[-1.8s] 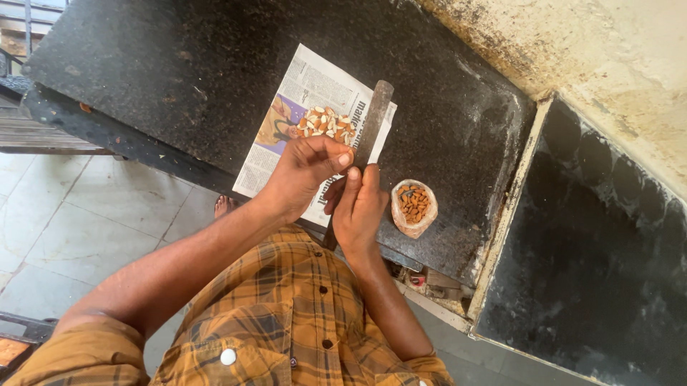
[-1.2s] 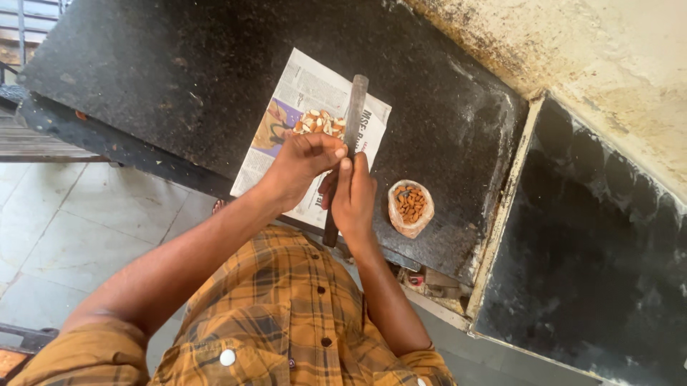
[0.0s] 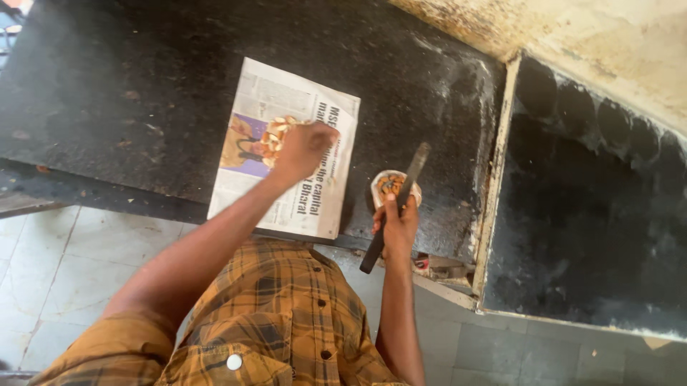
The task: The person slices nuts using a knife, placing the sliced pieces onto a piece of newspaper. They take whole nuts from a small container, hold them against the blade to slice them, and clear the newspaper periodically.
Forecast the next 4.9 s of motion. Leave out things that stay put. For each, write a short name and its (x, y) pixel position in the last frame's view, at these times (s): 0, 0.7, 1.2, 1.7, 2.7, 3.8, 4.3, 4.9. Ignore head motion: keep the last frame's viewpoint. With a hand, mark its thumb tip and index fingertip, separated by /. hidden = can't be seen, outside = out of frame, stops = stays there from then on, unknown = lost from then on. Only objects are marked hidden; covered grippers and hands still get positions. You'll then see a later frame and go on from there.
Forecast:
long knife with black handle: (396, 206) (443, 242) (426, 221) (350, 178) (309, 154) (317, 164) (321, 164) (323, 166)
almond: hidden hidden (390, 190) (330, 183) (301, 149) (312, 156) stops
left hand: (330, 140)/(335, 136) (380, 182)/(378, 181) (388, 189)/(388, 186) (323, 182)/(330, 179) (293, 146)/(300, 149) (305, 152)/(310, 156) (309, 154)/(314, 155) (310, 154)/(314, 155)
right hand: (390, 195)/(392, 196) (438, 231)/(438, 238) (416, 211)/(418, 216) (331, 173)/(338, 177) (304, 157)/(303, 172) (312, 163)/(309, 180) (314, 165)/(311, 178) (316, 166)/(315, 180)

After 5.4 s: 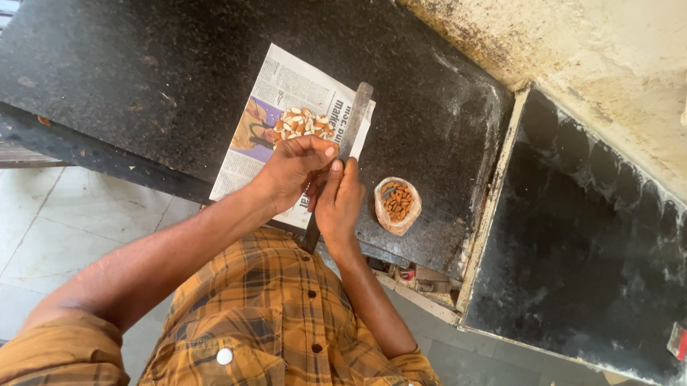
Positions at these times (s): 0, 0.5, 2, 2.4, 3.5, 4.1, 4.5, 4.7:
long knife with black handle: (338, 165) (333, 165) (423, 246) (437, 265) (444, 254) (433, 259) (429, 264) (425, 263)
left hand: (332, 150)/(334, 155) (331, 150)/(334, 155) (393, 193)/(399, 187) (387, 193)/(390, 188) (386, 189)/(383, 187) (383, 198)/(385, 195) (385, 201)/(389, 197) (393, 203)/(397, 197)
right hand: (334, 161)/(325, 173) (332, 156)/(322, 169) (439, 235)/(424, 242) (449, 253)/(436, 258) (461, 242)/(442, 250) (449, 244)/(433, 251) (443, 248)/(429, 255) (439, 247)/(427, 255)

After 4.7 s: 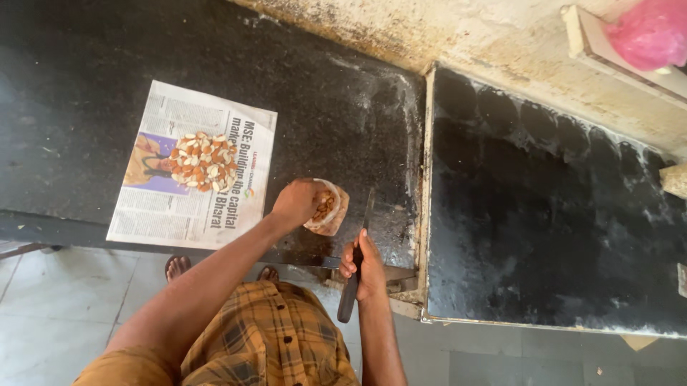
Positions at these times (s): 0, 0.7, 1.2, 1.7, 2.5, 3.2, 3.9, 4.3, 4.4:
long knife with black handle: (359, 252) (363, 251) (335, 217) (252, 187) (208, 163) (211, 160) (213, 170) (229, 178) (247, 182)
almond: hidden hidden (310, 200) (235, 199) (205, 154) (203, 150) (211, 160) (212, 165) (209, 165)
left hand: (317, 200)/(321, 194) (328, 194)/(333, 191) (308, 198)/(313, 200) (227, 200)/(230, 200) (196, 150)/(206, 152) (195, 150)/(200, 152) (208, 159)/(213, 163) (207, 161)/(208, 160) (206, 167)/(206, 164)
right hand: (367, 231)/(359, 243) (368, 233)/(363, 246) (325, 202)/(326, 207) (232, 184)/(238, 186) (201, 161)/(209, 172) (202, 159)/(209, 172) (205, 166)/(205, 179) (221, 166)/(220, 171) (240, 169)/(240, 178)

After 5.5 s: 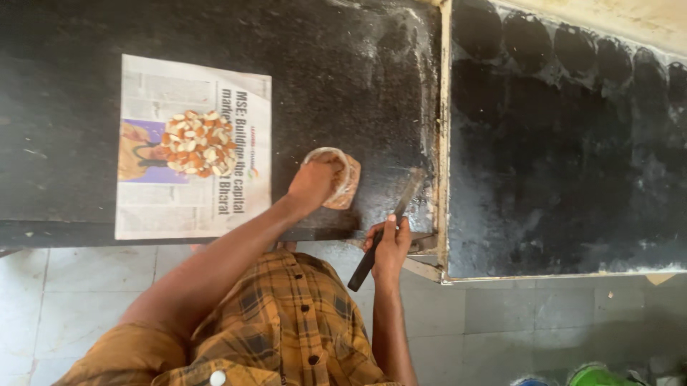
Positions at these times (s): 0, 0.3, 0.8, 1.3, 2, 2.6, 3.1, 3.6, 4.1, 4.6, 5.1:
long knife with black handle: (388, 228) (392, 226) (361, 213) (253, 174) (188, 164) (187, 166) (210, 150) (308, 190) (365, 235) (387, 243) (302, 198)
almond: hidden hidden (317, 170) (243, 160) (174, 155) (179, 157) (200, 136) hidden hidden hidden hidden
left hand: (333, 176)/(341, 165) (327, 182)/(333, 171) (313, 170)/(316, 163) (231, 160)/(244, 159) (163, 154)/(177, 155) (170, 153)/(182, 157) (194, 140)/(198, 137) (154, 110)/(157, 100) (319, 162)/(325, 154) (320, 167)/(322, 163) (278, 194)/(285, 190)
right hand: (392, 215)/(386, 225) (395, 214)/(389, 223) (361, 201)/(354, 204) (246, 167)/(251, 183) (178, 162)/(186, 179) (178, 160)/(184, 178) (208, 138)/(201, 150) (314, 176)/(303, 182) (373, 221)/(367, 222) (389, 227)/(388, 232) (285, 192)/(291, 192)

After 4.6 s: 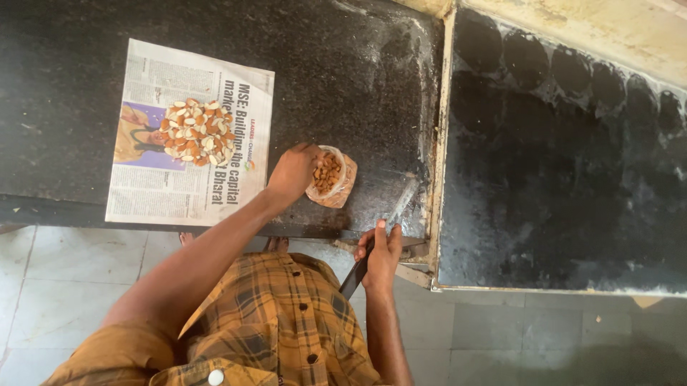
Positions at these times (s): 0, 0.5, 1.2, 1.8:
long knife with black handle: (380, 238) (294, 186) (202, 158) (163, 150)
almond: hidden (276, 181) (159, 154) (147, 131)
left hand: (315, 159)/(318, 157) (270, 181)/(278, 177) (151, 154)/(160, 150) (133, 130)/(149, 132)
right hand: (382, 222)/(381, 227) (277, 179)/(283, 180) (201, 133)/(190, 148) (151, 144)/(157, 155)

